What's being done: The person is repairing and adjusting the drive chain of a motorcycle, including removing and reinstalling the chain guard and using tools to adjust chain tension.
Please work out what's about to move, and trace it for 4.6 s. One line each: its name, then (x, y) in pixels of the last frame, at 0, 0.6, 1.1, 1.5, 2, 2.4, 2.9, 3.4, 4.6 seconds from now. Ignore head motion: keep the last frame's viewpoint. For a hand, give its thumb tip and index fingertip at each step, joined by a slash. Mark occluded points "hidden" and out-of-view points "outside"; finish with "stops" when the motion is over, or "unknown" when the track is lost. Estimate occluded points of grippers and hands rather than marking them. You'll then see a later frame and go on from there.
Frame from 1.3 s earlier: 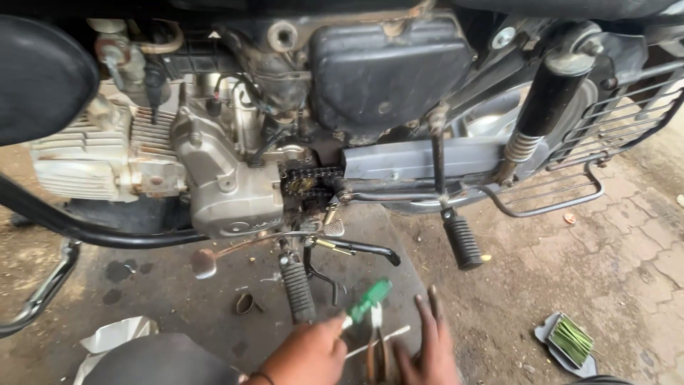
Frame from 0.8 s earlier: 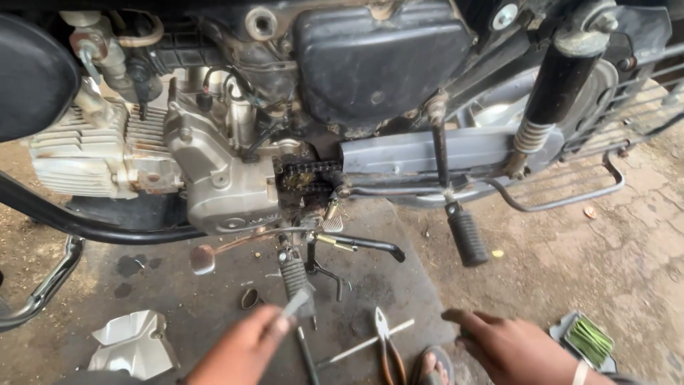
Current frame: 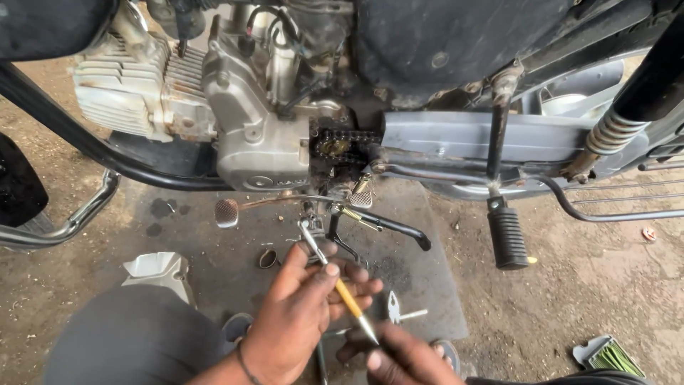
green-handled screwdriver with yellow shaft: (355, 308) (365, 320) (368, 318) (359, 327) (360, 316) (355, 280) (352, 248) (345, 232) (347, 221)
left hand: (329, 267)/(338, 248) (336, 259)/(347, 247) (353, 256)/(364, 248) (330, 206)/(345, 215) (348, 235)/(361, 245) (351, 232)/(351, 238) (350, 218)/(353, 214) (343, 214)/(344, 208) (343, 217)/(341, 204)
right hand: (371, 363)/(353, 342) (372, 335)/(353, 349) (371, 320)/(355, 310) (364, 318)/(336, 301) (360, 312)/(347, 293) (350, 283)/(351, 262) (356, 239)/(352, 224) (351, 232)/(341, 224) (350, 234)/(351, 219)

